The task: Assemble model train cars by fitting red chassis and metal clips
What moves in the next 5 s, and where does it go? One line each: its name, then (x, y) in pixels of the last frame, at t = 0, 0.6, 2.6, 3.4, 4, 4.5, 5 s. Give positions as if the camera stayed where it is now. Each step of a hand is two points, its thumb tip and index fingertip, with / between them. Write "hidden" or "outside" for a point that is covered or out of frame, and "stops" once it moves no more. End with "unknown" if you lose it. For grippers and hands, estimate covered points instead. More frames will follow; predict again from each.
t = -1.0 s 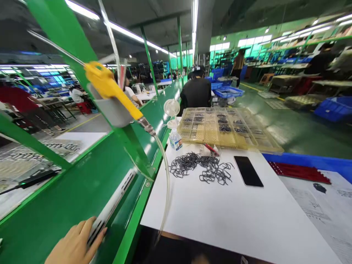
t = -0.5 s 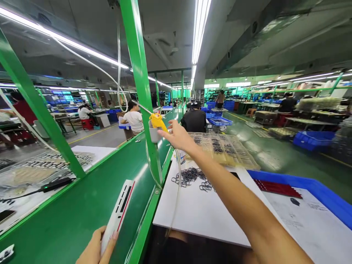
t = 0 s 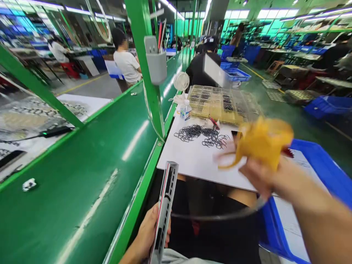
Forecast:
white model train car with red stripe: (164, 214) (178, 194) hidden hidden hidden (191, 228) (189, 222)
yellow air blow gun: (263, 143) (208, 253) (162, 55) (162, 55) (162, 55) (162, 55) hidden
red train chassis: (278, 151) (278, 151) (278, 151) (274, 149) (315, 182) (227, 167) (218, 163)
left hand: (156, 202)/(169, 209) (173, 194)/(178, 204) unknown
right hand: (243, 150)/(226, 151) (217, 263)/(213, 263) (192, 104)/(196, 92) (267, 150)/(271, 148) (319, 168)/(308, 163) (233, 163)/(230, 165) (227, 157)/(228, 161)

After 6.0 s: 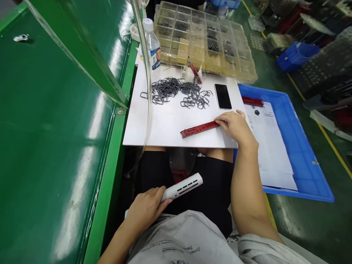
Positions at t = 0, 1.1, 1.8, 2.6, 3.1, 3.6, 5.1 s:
white model train car with red stripe: (168, 194) (210, 120) (207, 126) (193, 125) (196, 125) (197, 125) (212, 164)
red train chassis: (203, 128) (233, 127) (244, 127) (257, 126) (259, 127) (261, 127) hidden
left hand: (169, 198)/(165, 194) (212, 124)/(201, 117) (206, 130)/(201, 122) (214, 134)/(209, 126) (219, 134)/(213, 127) (222, 134)/(216, 126) (183, 183)/(191, 157)
right hand: (218, 121)/(212, 124) (232, 133)/(235, 119) (228, 134)/(230, 124) (219, 135)/(219, 123) (218, 135)/(218, 128) (216, 135)/(218, 129) (244, 152)/(235, 152)

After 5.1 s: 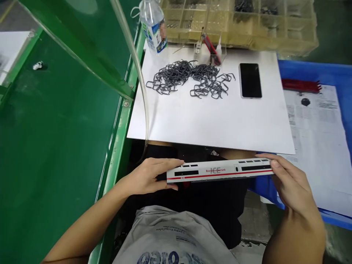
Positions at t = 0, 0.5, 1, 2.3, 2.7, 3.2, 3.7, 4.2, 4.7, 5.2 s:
white model train car with red stripe: (219, 170) (207, 181) (194, 164) (162, 177) (154, 173) (162, 173) (166, 174) (167, 173) (168, 180) (171, 185)
dark U-shaped clip: hidden hidden hidden hidden (200, 85) (214, 69) (212, 62) (175, 149) (178, 160) hidden
left hand: (177, 189)/(188, 161) (170, 197)/(178, 173) (177, 224)/(179, 152) (167, 194)/(162, 189) (156, 189)/(164, 180) (164, 184)/(165, 179) (166, 187)/(169, 179) (168, 192)/(170, 188) (170, 200)/(169, 196) (168, 208)/(168, 202)
right hand: (270, 160)/(256, 157) (200, 192)/(204, 167) (204, 179)/(179, 173) (197, 96)/(199, 97) (200, 81)/(203, 84) (213, 66)/(217, 75) (212, 59)/(217, 71) (179, 163)/(165, 152) (181, 177)/(168, 160) (187, 183)/(174, 167)

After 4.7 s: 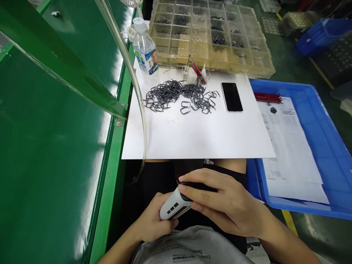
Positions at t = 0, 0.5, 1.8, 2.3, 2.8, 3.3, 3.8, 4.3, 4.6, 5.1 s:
white model train car with red stripe: (175, 204) (179, 209) (154, 221) (161, 204) (165, 194) (169, 192) (174, 205) (182, 208) (190, 207) (200, 217)
dark U-shaped clip: hidden hidden hidden (185, 113) (199, 98) (179, 171) hidden hidden hidden hidden
left hand: (177, 224)/(175, 220) (177, 234)/(176, 227) unknown
right hand: (194, 203)/(179, 187) (199, 207)/(183, 192) (184, 215)/(177, 199) (185, 115)/(185, 118) (202, 92)/(204, 102) (181, 181)/(174, 174) (186, 206)/(182, 187) (197, 205)/(192, 190) (206, 208)/(203, 185) (213, 221)/(210, 188)

